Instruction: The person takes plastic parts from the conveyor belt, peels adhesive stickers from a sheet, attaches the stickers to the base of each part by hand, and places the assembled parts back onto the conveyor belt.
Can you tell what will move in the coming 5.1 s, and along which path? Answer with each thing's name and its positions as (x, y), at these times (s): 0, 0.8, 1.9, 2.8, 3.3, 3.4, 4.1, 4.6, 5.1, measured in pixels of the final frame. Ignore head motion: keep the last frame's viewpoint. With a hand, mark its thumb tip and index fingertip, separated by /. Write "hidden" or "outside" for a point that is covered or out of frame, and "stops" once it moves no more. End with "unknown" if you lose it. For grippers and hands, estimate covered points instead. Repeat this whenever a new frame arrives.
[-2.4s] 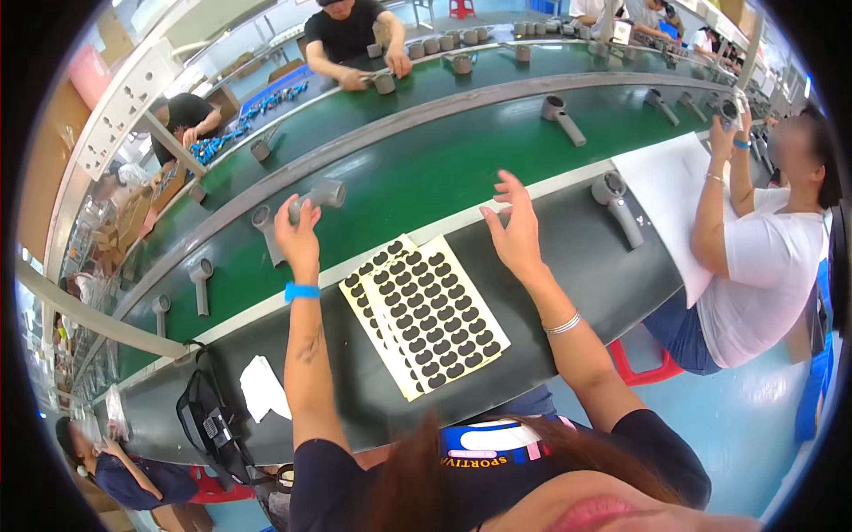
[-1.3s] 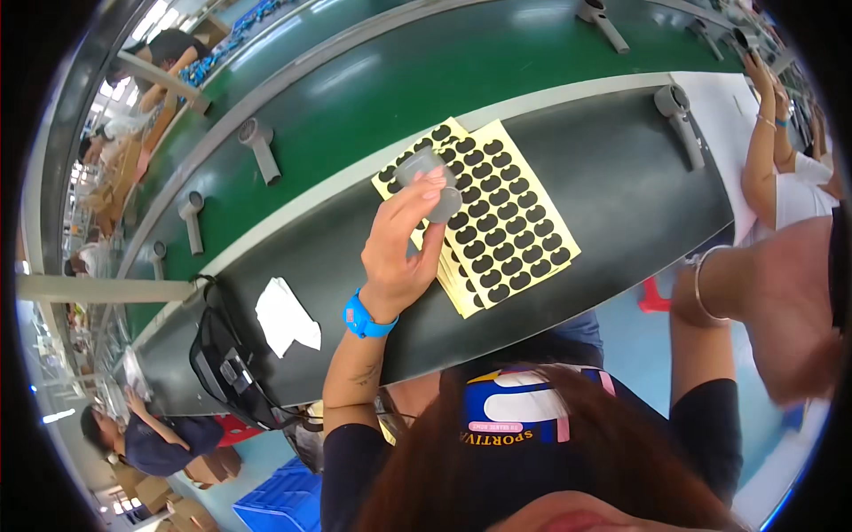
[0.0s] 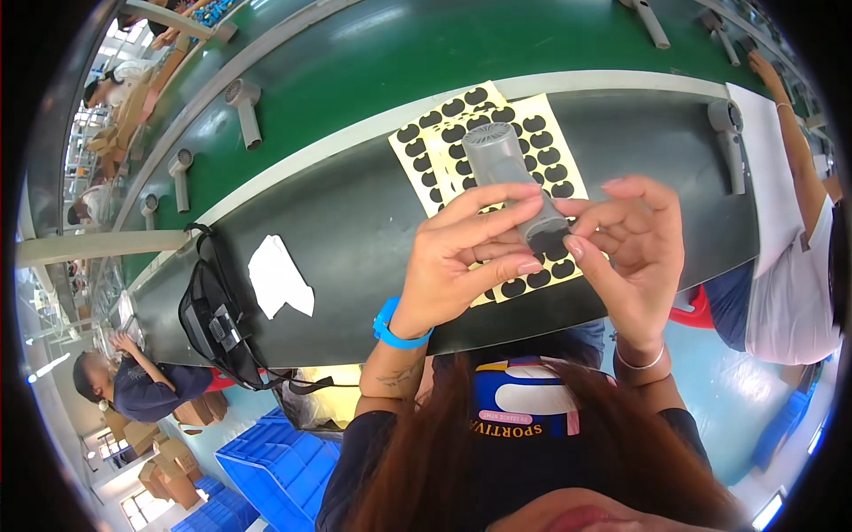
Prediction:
gray plastic fan housing: (509, 177) (508, 176) (520, 178) (518, 188) (468, 105) (439, 44) (330, 61) stops
gray plastic fan housing: (648, 19) (648, 19) (648, 19) (648, 19) (648, 19) (648, 19) (648, 19) (648, 19) (528, 4)
black oval sticker: (550, 243) (547, 237) (546, 239) (544, 240) (438, 139) (438, 83) hidden hidden hidden
yellow sheet of black stickers: (519, 193) (519, 193) (519, 193) (519, 193) (519, 193) (519, 193) (538, 224) (540, 222) (539, 230)
left hand: (526, 266)/(535, 201) (528, 256)/(539, 199) (524, 252)/(534, 209) (524, 249)/(535, 212) (459, 149)/(455, 108) (458, 89)/(452, 62) (506, 189)/(502, 150) stops
right hand: (574, 242)/(606, 185) (575, 239)/(612, 177) (571, 237)/(602, 185) (570, 234)/(598, 192) (525, 229)/(527, 178) (519, 269)/(513, 212) (527, 143)/(535, 129) (538, 134)/(539, 130) outside

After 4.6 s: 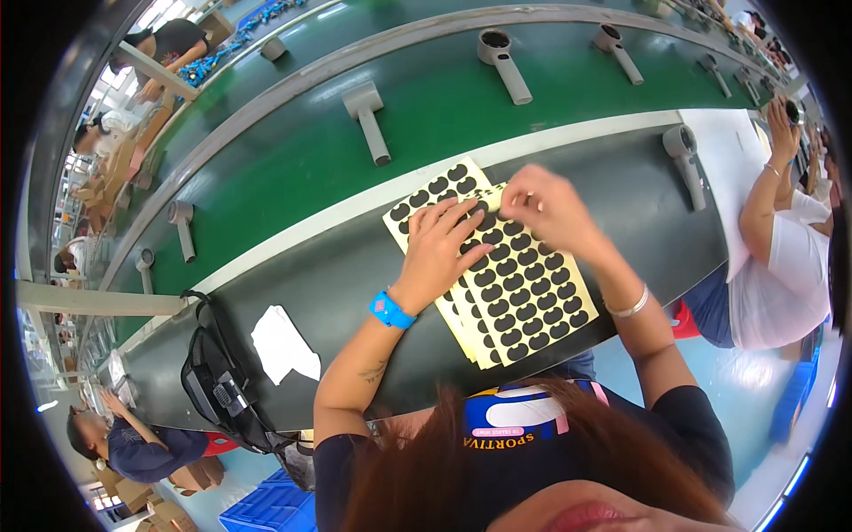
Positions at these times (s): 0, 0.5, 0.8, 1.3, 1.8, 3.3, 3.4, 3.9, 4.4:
gray plastic fan housing: (503, 64) (496, 68) (519, 237) (515, 261) (518, 269) (540, 274) (542, 275) (554, 279) (561, 285)
black oval sticker: hidden (557, 23) (532, 163) (551, 237) (563, 302) stops
left hand: (485, 249)/(479, 216) (483, 250)/(478, 219) (468, 239)/(453, 198) (528, 301)/(524, 266) (532, 314)/(525, 272) (537, 311)/(546, 280) unknown
right hand: (513, 197)/(514, 193) (531, 65)/(567, 32) (549, 227)/(567, 174) (570, 279)/(588, 220) (577, 307)/(584, 294) (575, 302)/(605, 259) stops

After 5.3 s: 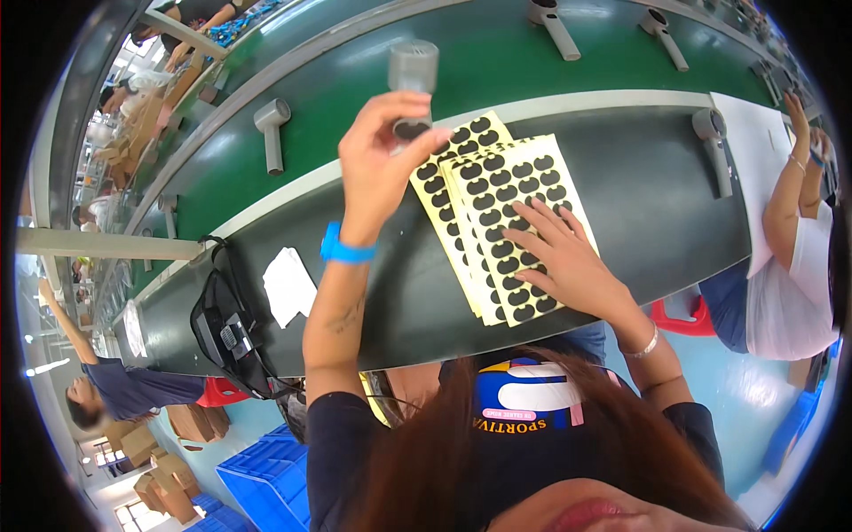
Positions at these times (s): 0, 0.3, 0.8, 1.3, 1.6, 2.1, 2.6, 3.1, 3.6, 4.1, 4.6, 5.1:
gray plastic fan housing: (413, 82) (391, 55) (353, 100) stops
gray plastic fan housing: (554, 27) (554, 27) (554, 27) (554, 27) (554, 27) (514, 108) (513, 204) (521, 210) stops
black oval sticker: hidden hidden hidden hidden (545, 25) (566, 0) (545, 157) (571, 262) stops
left hand: (437, 136)/(424, 109) (428, 98)/(423, 88) (492, 215)/(481, 179) (492, 219)/(480, 182) (491, 220)/(481, 184) (488, 217)/(476, 176) (525, 243)/(516, 205) (550, 276)/(553, 230) (551, 282)/(559, 233) (549, 275)/(560, 236) stops
right hand: (525, 271)/(512, 232) (515, 193)/(516, 172) (507, 169)/(510, 157) (504, 175)/(504, 168) (527, 55)/(544, 32) (549, 98)/(577, 21) (545, 242)/(564, 162) (580, 265)/(613, 218) stops

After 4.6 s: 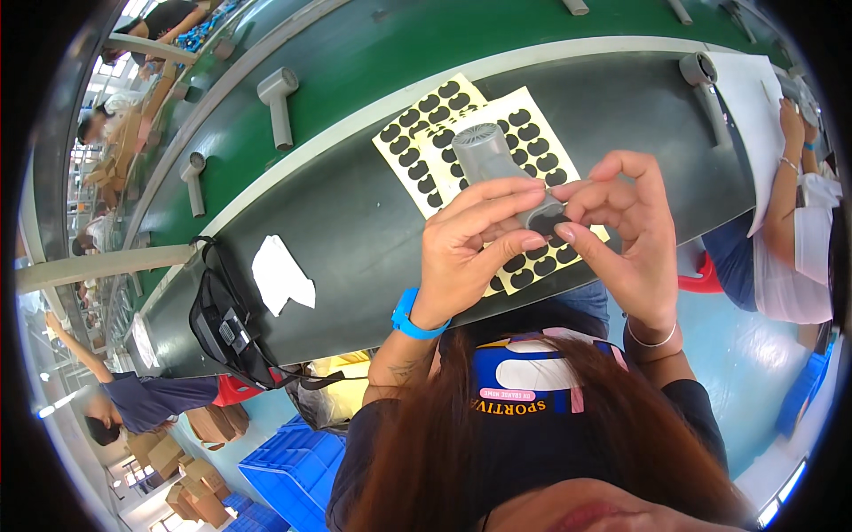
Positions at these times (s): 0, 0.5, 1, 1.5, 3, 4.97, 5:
gray plastic fan housing: (495, 165) (496, 164) (494, 163) (502, 164) (343, 54) (331, 45) (331, 45)
gray plastic fan housing: (575, 5) (575, 5) (575, 5) (575, 5) (575, 5) (485, 84) (485, 103)
black oval sticker: (549, 223) (550, 223) (547, 222) (550, 221) (354, 104) hidden hidden
left hand: (531, 235)/(537, 192) (534, 234)/(540, 190) (532, 235)/(537, 190) (537, 236)/(544, 195) (383, 98)/(375, 81) (471, 122)/(462, 81) (478, 153)/(475, 114)
right hand: (564, 227)/(595, 171) (566, 225)/(596, 169) (564, 225)/(596, 169) (567, 226)/(595, 173) (503, 224)/(494, 177) (588, 103)/(594, 91) (587, 108)/(595, 92)

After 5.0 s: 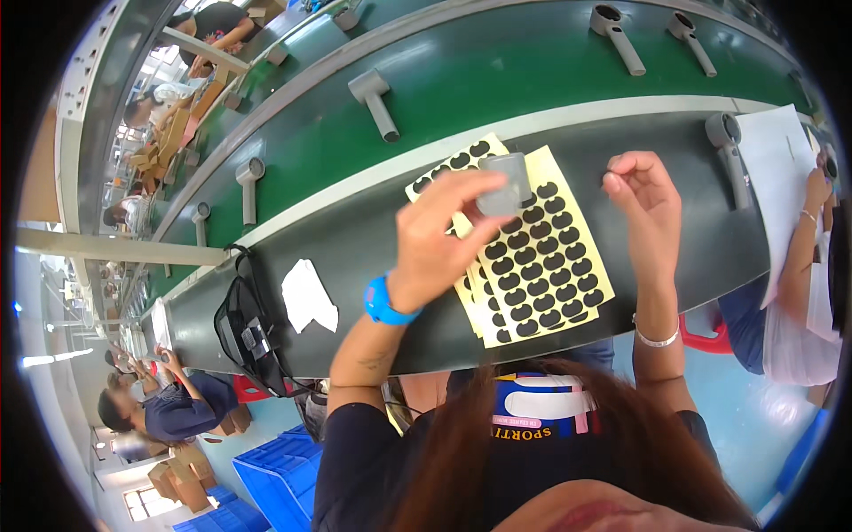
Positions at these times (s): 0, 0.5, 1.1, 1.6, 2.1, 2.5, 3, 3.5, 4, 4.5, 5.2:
gray plastic fan housing: (502, 185) (521, 215) (520, 211) (522, 210) (522, 209) (521, 210) (516, 215) (505, 211) (502, 206) (399, 67) (388, 94)
black oval sticker: (606, 174) (552, 268) (553, 264) (554, 264) (554, 264) (554, 265) (548, 273) (515, 254) (495, 250) hidden hidden
yellow sheet of black stickers: (538, 247) (538, 247) (538, 247) (538, 247) (538, 247) (538, 247) (538, 247) (538, 247) (538, 247) (538, 247) (505, 266)
left hand: (500, 215)/(500, 180) (539, 274)/(542, 228) (538, 275)/(549, 232) (541, 276)/(549, 233) (543, 277)/(549, 232) (545, 277)/(551, 237) (536, 273)/(546, 246) (499, 256)/(504, 223) (512, 257)/(500, 230) (421, 99)/(419, 90) (504, 270)/(485, 206)
right hand: (605, 176)/(615, 160) (570, 269)/(602, 226) (573, 268)/(608, 234) (573, 264)/(609, 235) (571, 264)/(606, 236) (570, 267)/(601, 234) (568, 271)/(591, 239) (568, 308)/(584, 275) (646, 527)/outside (486, 486)/(467, 471) (519, 208)/(519, 190)

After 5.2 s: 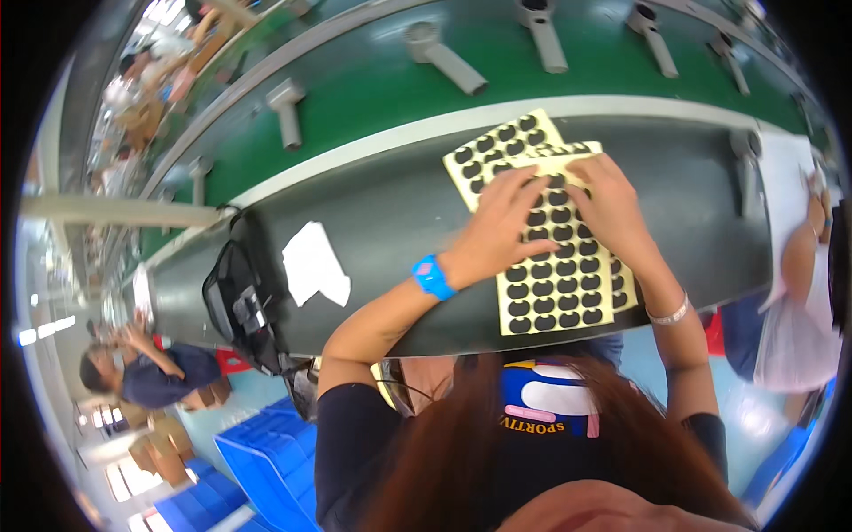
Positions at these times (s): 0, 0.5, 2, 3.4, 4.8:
gray plastic fan housing: (543, 32) (543, 32) (549, 170) hidden (546, 189)
black oval sticker: hidden hidden (612, 168) (616, 246) (619, 239)
yellow sheet of black stickers: (555, 245) (564, 245) (570, 259) stops
left hand: (553, 249)/(546, 180) (575, 252)/(556, 173) (583, 247)/(594, 206) unknown
right hand: (572, 188)/(575, 171) (581, 186)/(583, 182) (629, 234)/(648, 194) (633, 256)/(668, 213) (634, 249)/(671, 213)

